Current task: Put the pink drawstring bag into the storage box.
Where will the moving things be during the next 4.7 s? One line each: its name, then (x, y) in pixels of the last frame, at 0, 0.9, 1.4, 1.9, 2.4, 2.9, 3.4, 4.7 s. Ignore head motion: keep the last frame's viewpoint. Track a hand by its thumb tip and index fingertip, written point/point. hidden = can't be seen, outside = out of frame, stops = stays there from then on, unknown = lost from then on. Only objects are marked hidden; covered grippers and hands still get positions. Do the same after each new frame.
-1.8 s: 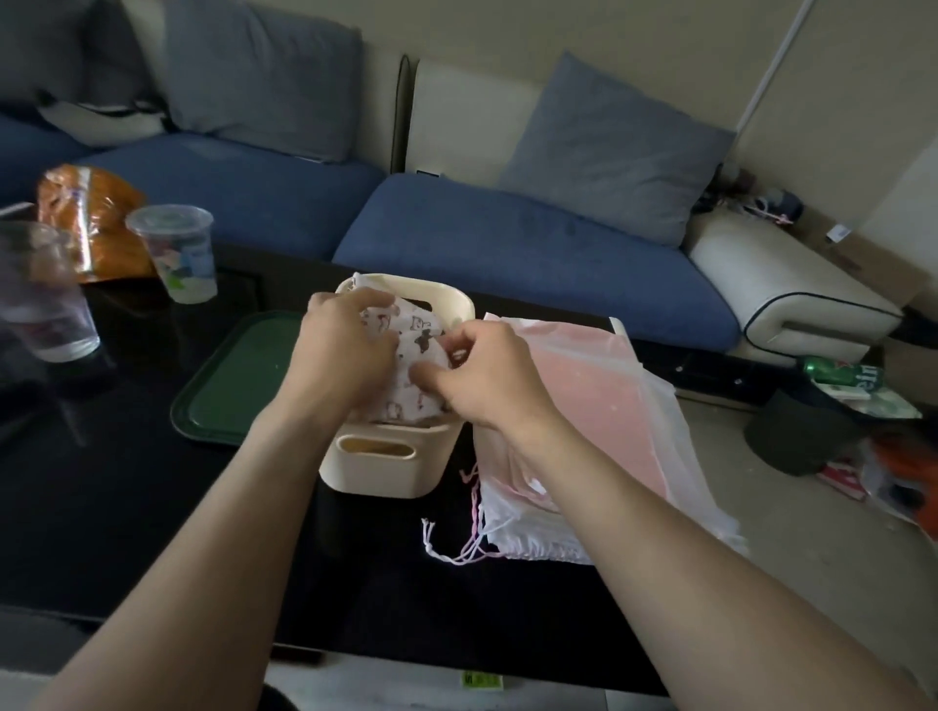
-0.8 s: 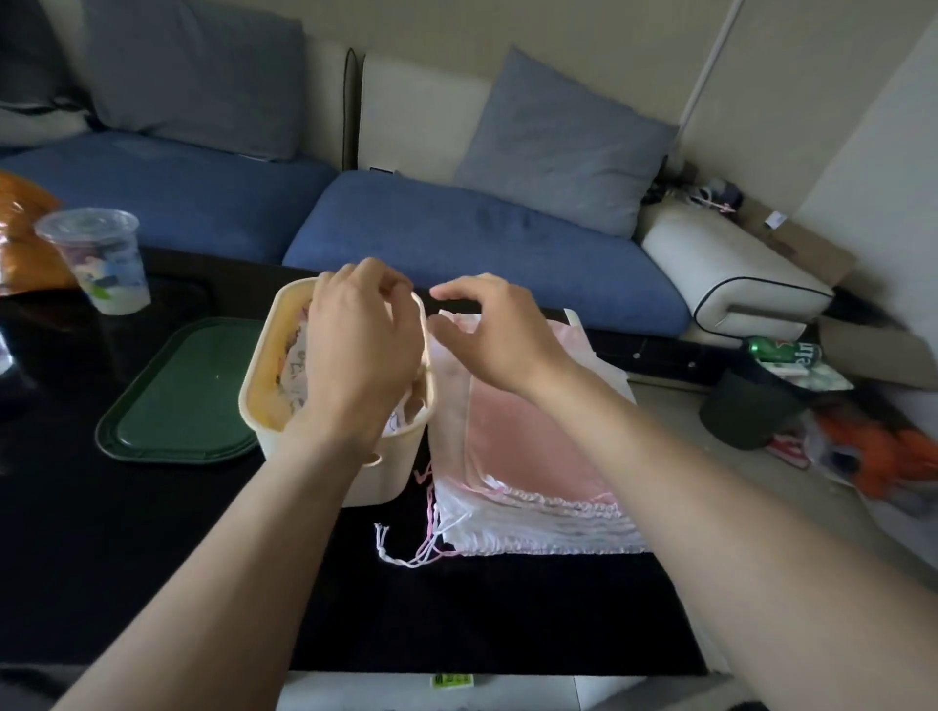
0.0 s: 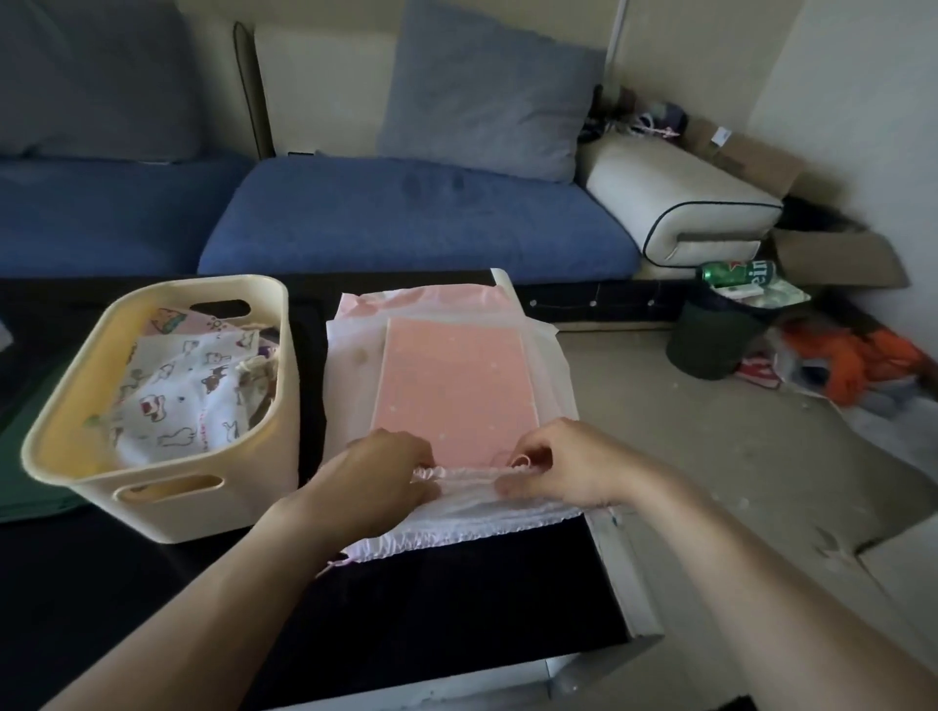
small pink drawstring bag: (456, 399) (462, 375) (462, 382) (478, 398) (487, 399) (474, 415) (475, 402) (490, 413)
left hand: (442, 480)/(432, 463) (437, 416)/(393, 448) (370, 357)/(367, 416) (381, 376)/(366, 437) (387, 347)/(365, 386) (386, 361)/(391, 393) (342, 363)/(337, 392) (393, 373)/(375, 409)
right hand: (487, 488)/(504, 475) (556, 418)/(568, 388) (615, 397)/(624, 400) (663, 369)/(679, 379) (619, 394)/(627, 408) (586, 457)/(583, 449) (634, 401)/(632, 393) (689, 360)/(681, 358)

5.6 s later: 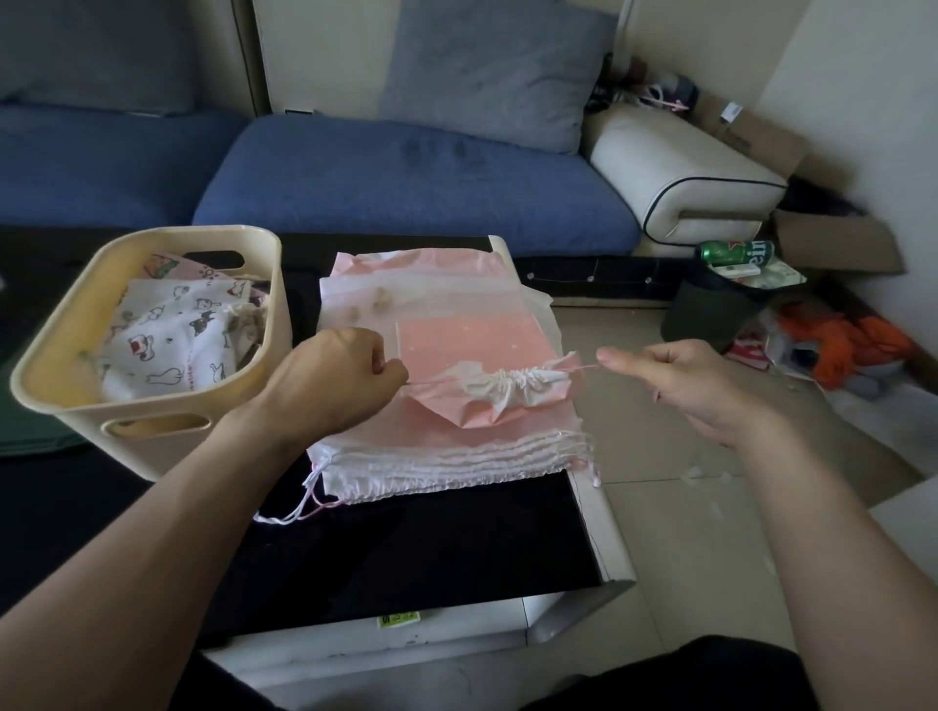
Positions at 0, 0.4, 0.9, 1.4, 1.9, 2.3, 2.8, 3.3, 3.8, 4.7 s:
small pink drawstring bag: (479, 365) (499, 364) (494, 367) (480, 413) (479, 398) (479, 389) (454, 377) (463, 400) (459, 400) (470, 433)
left hand: (393, 357)/(361, 377) (439, 341)/(361, 361) (433, 299)/(405, 320) (482, 381)/(455, 365) (458, 369)/(407, 362) (452, 393)/(405, 396) (440, 359)/(415, 408) (427, 347)/(445, 369) (432, 343)/(450, 369) (466, 360)/(474, 381)
right hand: (592, 350)/(660, 378) (618, 352)/(687, 345) (594, 368)/(662, 350) (498, 341)/(497, 325) (518, 358)/(521, 369) (446, 424)/(489, 443) (460, 348)/(481, 402) (512, 325)/(480, 369) (453, 364)/(471, 413) (454, 390)/(471, 411)

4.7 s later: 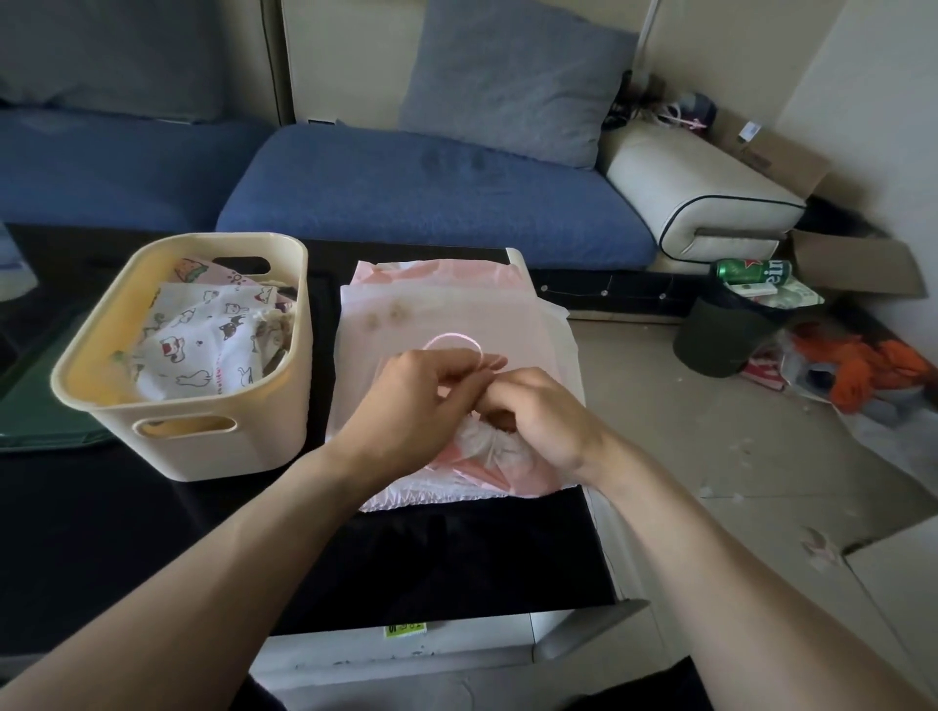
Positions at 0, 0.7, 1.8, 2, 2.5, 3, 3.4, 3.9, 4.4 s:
small pink drawstring bag: (490, 446) (486, 442) (445, 410) (447, 407) (444, 401) (443, 402) (456, 394) (460, 387) (460, 401)
left hand: (487, 373)/(495, 394) (490, 407)/(483, 380) (470, 405)/(465, 428) (463, 386)/(464, 423) (424, 384)/(427, 420) (448, 399)/(445, 434) (432, 372)/(403, 405) (412, 357)/(398, 390) (445, 359)/(418, 399)
right hand: (474, 401)/(492, 424) (489, 363)/(470, 399) (457, 428)/(479, 427) (467, 414)/(472, 422) (629, 320)/(608, 336) (462, 421)/(457, 421) (510, 389)/(514, 404) (513, 381)/(519, 396) (480, 424)/(506, 442)

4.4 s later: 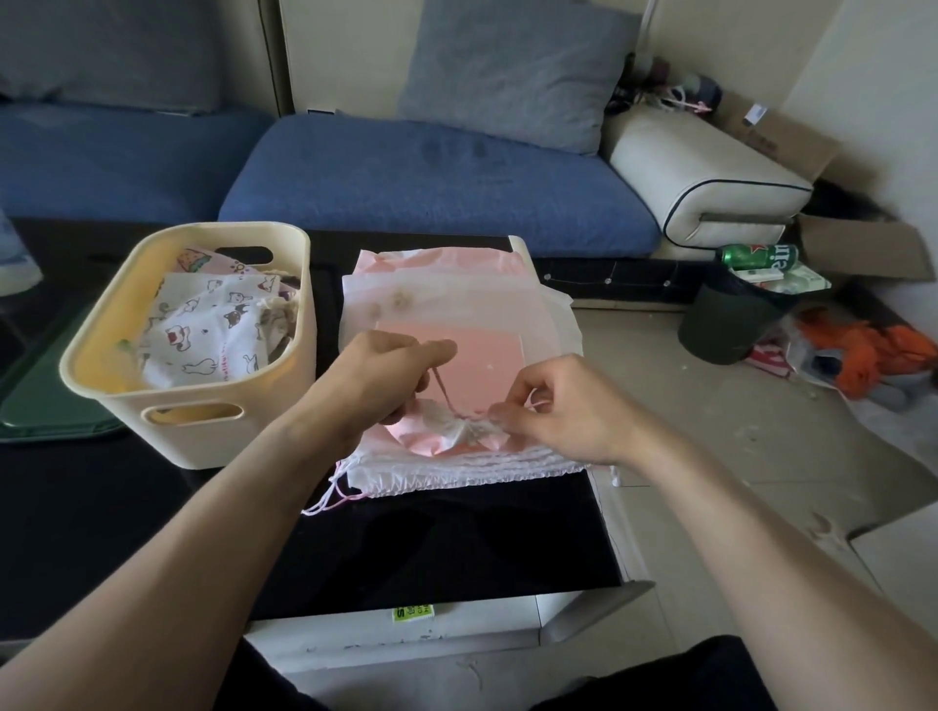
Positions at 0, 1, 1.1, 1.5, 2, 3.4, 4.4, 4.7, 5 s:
left hand: (449, 344)/(423, 385) (478, 415)/(468, 443) (469, 400)/(468, 427) (471, 394)/(463, 422) (477, 388)/(467, 398) (466, 350)/(463, 357) (458, 361)/(457, 381) (454, 361)/(454, 378) (434, 354)/(432, 369)
right hand: (485, 410)/(510, 427) (476, 396)/(488, 393) (485, 399)/(499, 387) (471, 424)/(486, 414) (481, 384)/(491, 391) (468, 371)/(480, 383) (470, 396)/(478, 383) (450, 382)/(465, 388) (478, 388)/(493, 399)

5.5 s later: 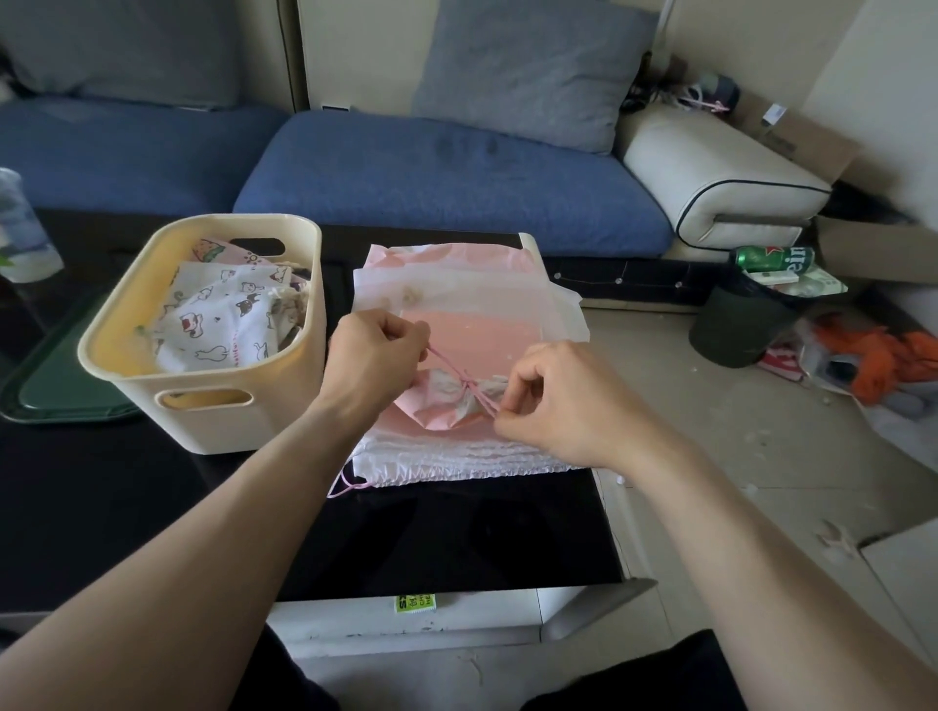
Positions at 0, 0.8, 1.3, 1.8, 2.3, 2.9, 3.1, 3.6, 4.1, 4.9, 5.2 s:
small pink drawstring bag: (463, 372) (446, 369) (440, 385) (461, 392) (502, 397) (462, 311) (420, 286) (268, 256) (253, 301) (256, 323) (265, 340)
left hand: (419, 322)/(419, 348) (382, 354)/(397, 346) (418, 300)/(427, 334) (437, 321)/(423, 364) (483, 394)/(488, 367) (423, 290)/(423, 309) (378, 251)/(376, 273) (235, 304)/(258, 252) (240, 306)/(246, 247) (249, 346)/(250, 344) (253, 348)/(254, 339)
right hand: (498, 424)/(514, 429) (412, 377)/(430, 421) (461, 346)/(454, 372) (500, 369)/(530, 392) (493, 359)/(512, 345) (488, 327)/(511, 298) (446, 320)/(460, 313) (286, 242)/(301, 282) (278, 331)/(231, 249) (253, 282)/(238, 268) (281, 350)/(233, 301)

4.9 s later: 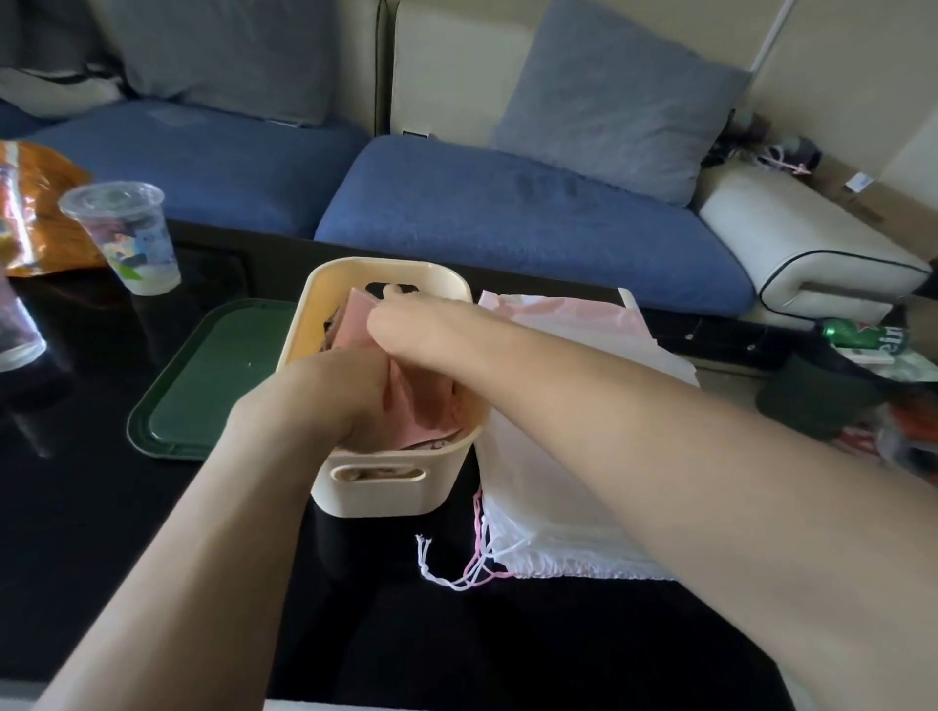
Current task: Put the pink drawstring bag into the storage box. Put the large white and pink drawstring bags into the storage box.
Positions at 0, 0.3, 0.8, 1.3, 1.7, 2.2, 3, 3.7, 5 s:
small pink drawstring bag: (402, 378) (404, 395) (401, 387) (384, 354) stops
large translucent white drawstring bag: (572, 447) (572, 447) (572, 447) (572, 447) (572, 447) (602, 427) (619, 427) (652, 445) (638, 456)
left hand: (405, 408)/(399, 403) (401, 407)/(393, 392) (394, 415)/(388, 420) (544, 332)/(554, 317) (599, 556)/(586, 499) (616, 519)/(595, 486) (517, 438)/(530, 424) (580, 412)/(552, 447) (604, 441)/(598, 459)
right hand: (399, 333)/(377, 313) (422, 408)/(365, 344) (378, 353)/(355, 310) (536, 347)/(536, 323) (648, 497)/(653, 486) (695, 530)/(697, 524) (786, 511)/(771, 497) (858, 482)/(856, 496) (848, 459)/(853, 498)

